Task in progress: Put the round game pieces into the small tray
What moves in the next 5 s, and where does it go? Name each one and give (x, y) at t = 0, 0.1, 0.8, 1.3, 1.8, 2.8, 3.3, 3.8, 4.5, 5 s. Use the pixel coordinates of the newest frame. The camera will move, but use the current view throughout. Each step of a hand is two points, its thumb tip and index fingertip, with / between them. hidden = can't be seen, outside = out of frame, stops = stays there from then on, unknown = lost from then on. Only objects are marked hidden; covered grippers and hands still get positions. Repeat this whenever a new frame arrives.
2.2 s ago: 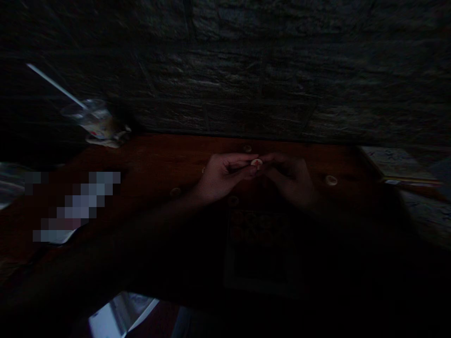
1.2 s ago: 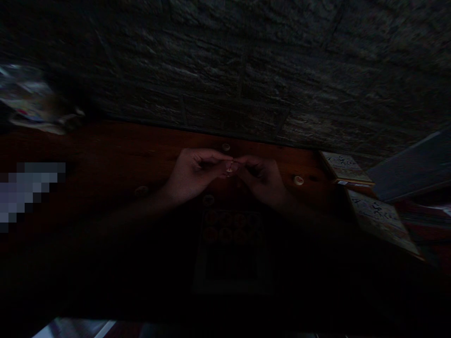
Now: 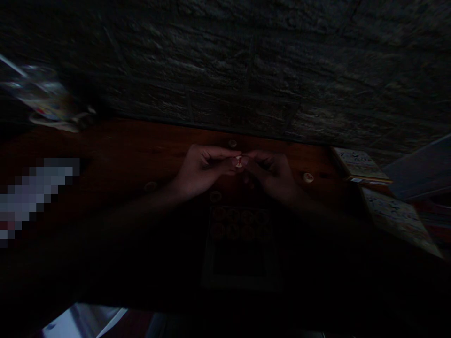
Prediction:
left hand: (248, 163)/(245, 155) (247, 161)/(244, 153) (248, 161)/(243, 155) (246, 159)/(246, 154) (244, 160)/(244, 156) (246, 166)/(239, 152) (244, 162)/(242, 146) (245, 158)/(240, 151) (248, 162)/(238, 157) (249, 161)/(247, 161)
right hand: (237, 160)/(238, 169) (237, 158)/(237, 167) (234, 167)/(240, 159) (239, 165)/(238, 153) (237, 169)/(235, 153) (237, 165)/(239, 154) (240, 158)/(234, 152) (239, 161)/(237, 153) (236, 164)/(238, 160) (236, 170)/(233, 156)

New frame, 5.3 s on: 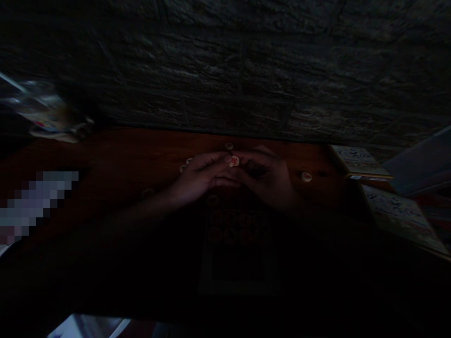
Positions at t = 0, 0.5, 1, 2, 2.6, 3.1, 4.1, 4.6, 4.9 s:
round wooden game piece with red character: (234, 161) (232, 164) (234, 172) hidden hidden hidden (213, 254) stops
left hand: (238, 157)/(243, 162) (237, 158)/(238, 163) (223, 141)/(230, 148) (222, 186)/(226, 188) (221, 186)/(225, 188) (177, 133)/(183, 140) (194, 175)/(194, 173) (210, 175)/(216, 173) (218, 153)/(220, 149)
right hand: (232, 172)/(228, 157) (233, 175)/(227, 162) (234, 183)/(232, 173) (220, 270)/(216, 245) (220, 282)/(212, 258) (245, 221)/(238, 224) (267, 171)/(262, 176) (284, 152)/(281, 169) (301, 143)/(292, 157)

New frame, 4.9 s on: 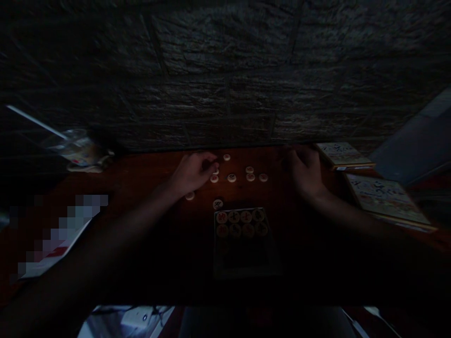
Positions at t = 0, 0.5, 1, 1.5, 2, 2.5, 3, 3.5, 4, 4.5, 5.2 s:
round wooden game piece with red character: (226, 157) (226, 156) (247, 176) (249, 182) (244, 181) (247, 183) (244, 180) (248, 178) stops
left hand: (218, 164)/(220, 161) (230, 158)/(230, 160) (256, 181)/(252, 170) (253, 186)/(253, 177) (251, 182)/(249, 176) (250, 188)/(251, 179) (251, 188)/(250, 177) (252, 179)/(251, 174) (254, 185)/(254, 177) (254, 182)/(253, 176) (254, 180)/(252, 175)
right hand: (285, 146)/(280, 159) (278, 153)/(269, 159) (251, 177)/(248, 179) (246, 183)/(248, 185) (242, 179)/(243, 185) (245, 182)/(245, 186) stops

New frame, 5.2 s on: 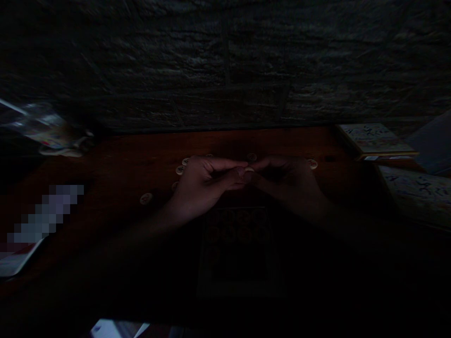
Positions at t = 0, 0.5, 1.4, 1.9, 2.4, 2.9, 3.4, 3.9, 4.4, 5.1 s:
left hand: (255, 173)/(253, 165) (258, 181)/(251, 166) (252, 166)/(251, 163) (252, 169)/(249, 158) (254, 180)/(248, 158) (251, 176)/(243, 158) (251, 179)/(249, 158) (253, 172)/(250, 164) (254, 167)/(250, 171) (248, 159)/(241, 170)
right hand: (242, 177)/(243, 176) (242, 185)/(246, 174) (247, 168)/(247, 171) (244, 182)/(245, 167) (246, 184)/(243, 165) (246, 181)/(244, 169) (245, 171)/(247, 162) (248, 170)/(243, 164) (248, 169)/(244, 165) (241, 184)/(242, 172)

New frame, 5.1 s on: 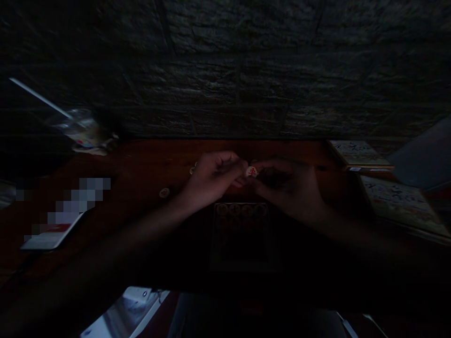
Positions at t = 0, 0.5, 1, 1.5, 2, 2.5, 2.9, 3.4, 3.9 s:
round wooden game piece with red character: (252, 172) (222, 240) stops
left hand: (254, 162)/(248, 171) (214, 189)/(217, 193) (215, 188)/(218, 195) (208, 181)/(213, 187) (185, 147)/(192, 154) (227, 163)/(230, 166) (222, 162)/(223, 166) (222, 161)/(222, 168) (231, 172)/(232, 169)
right hand: (247, 182)/(248, 173) (231, 240)/(222, 239) (232, 240)/(226, 244) (231, 239)/(222, 238) (273, 155)/(268, 154) (273, 161)/(267, 156) (283, 147)/(277, 158) (283, 147)/(278, 159) (278, 152)/(269, 160)

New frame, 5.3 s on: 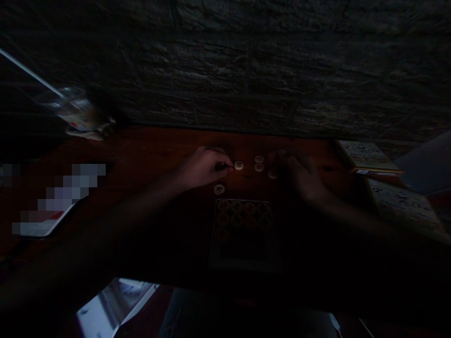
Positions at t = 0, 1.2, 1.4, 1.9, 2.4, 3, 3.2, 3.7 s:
round wooden game piece with dark character: (210, 158) (210, 158) (210, 158) (210, 158) (210, 158) (190, 115) (200, 122) (258, 165)
left hand: (231, 169)/(233, 171) (204, 137)/(210, 135) (208, 143)/(212, 141) (202, 150)/(207, 146) (213, 160)/(214, 157) (197, 115)/(195, 112) (208, 120)/(203, 118) (257, 172)/(258, 164)
right hand: (278, 150)/(270, 160) (284, 149)/(274, 159) (283, 151)/(272, 158) (281, 151)/(272, 159) (280, 150)/(274, 160) (279, 150)/(272, 159) (281, 151)/(273, 158) (267, 167)/(263, 165)

